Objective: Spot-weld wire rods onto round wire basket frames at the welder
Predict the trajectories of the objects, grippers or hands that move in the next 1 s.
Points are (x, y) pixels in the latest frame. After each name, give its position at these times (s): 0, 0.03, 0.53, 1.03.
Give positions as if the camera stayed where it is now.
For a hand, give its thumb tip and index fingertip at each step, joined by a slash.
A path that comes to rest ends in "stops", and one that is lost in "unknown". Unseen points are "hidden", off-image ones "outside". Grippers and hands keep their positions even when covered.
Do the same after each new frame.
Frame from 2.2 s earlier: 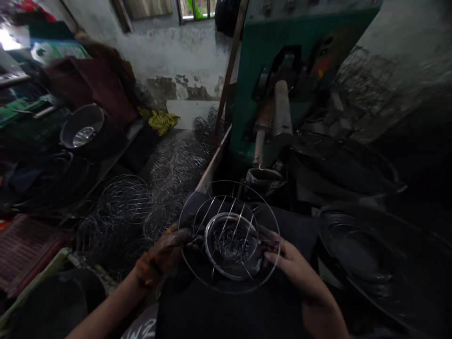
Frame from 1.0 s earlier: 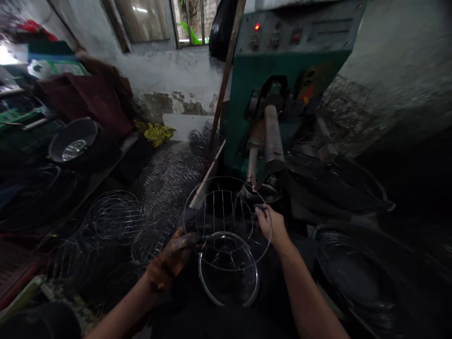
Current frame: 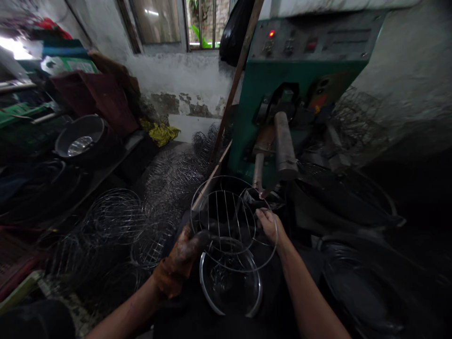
round wire rack with parallel rods: (227, 222) (228, 222) (228, 218) (233, 207)
large wire ring: (234, 223) (234, 223) (237, 222) (239, 210)
left hand: (209, 231)/(211, 220) (209, 232)/(210, 222) (219, 233)/(219, 217) (215, 220)/(215, 205)
right hand: (255, 207)/(259, 219) (255, 207)/(259, 220) (255, 204)/(258, 219) (268, 196)/(265, 201)

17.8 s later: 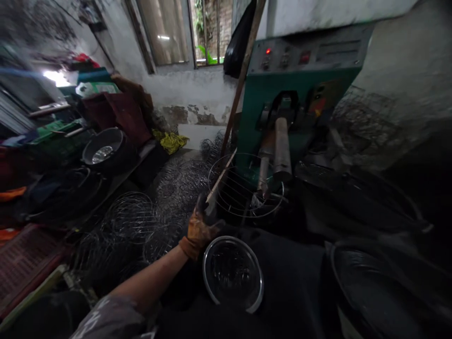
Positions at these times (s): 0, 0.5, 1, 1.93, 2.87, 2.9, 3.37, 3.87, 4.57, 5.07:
round wire rack with parallel rods: hidden (243, 185) (229, 201) (253, 209) (238, 216) (238, 216) (245, 216) (250, 210) (256, 213) (255, 212)
large wire ring: hidden (247, 183) (236, 198) (254, 207) (240, 214) (240, 214) (246, 214) (251, 209) (256, 211) (256, 211)

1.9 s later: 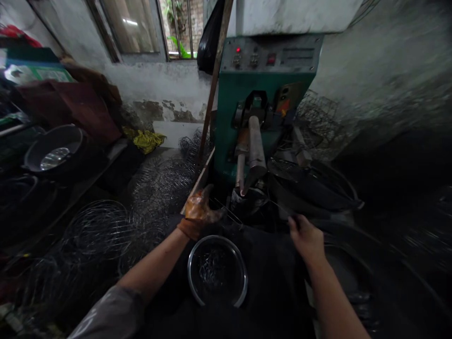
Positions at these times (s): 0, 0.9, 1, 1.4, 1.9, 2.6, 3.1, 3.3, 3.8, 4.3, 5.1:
round wire rack with parallel rods: (232, 206) (219, 214) (219, 214) (225, 214) (230, 208) (235, 210) (234, 209) (234, 209) (237, 208) (238, 208) (241, 203)
large wire ring: (233, 204) (220, 212) (220, 212) (226, 212) (230, 207) (235, 208) (235, 208) (235, 207) (237, 206) (239, 207) (241, 201)
right hand: (289, 220)/(288, 219) (233, 223)/(228, 224) (233, 223)/(228, 224) (236, 218)/(234, 220) (242, 217)/(238, 219) (247, 214)/(245, 215) (246, 210)/(246, 214) (246, 208)/(249, 214) (249, 208)/(249, 211) (250, 208)/(247, 210) (252, 201)/(249, 202)

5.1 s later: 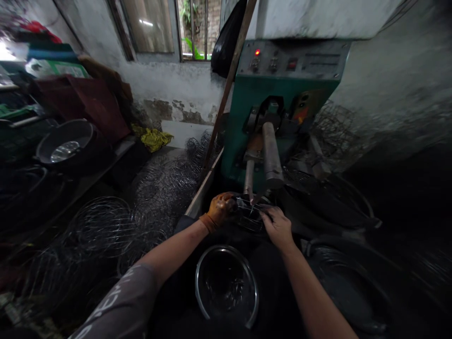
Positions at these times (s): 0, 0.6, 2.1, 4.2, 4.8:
right hand: (261, 212)/(258, 212) (262, 208)/(259, 209) (263, 211)/(262, 210) (277, 221)/(272, 208) (266, 212)/(260, 206)

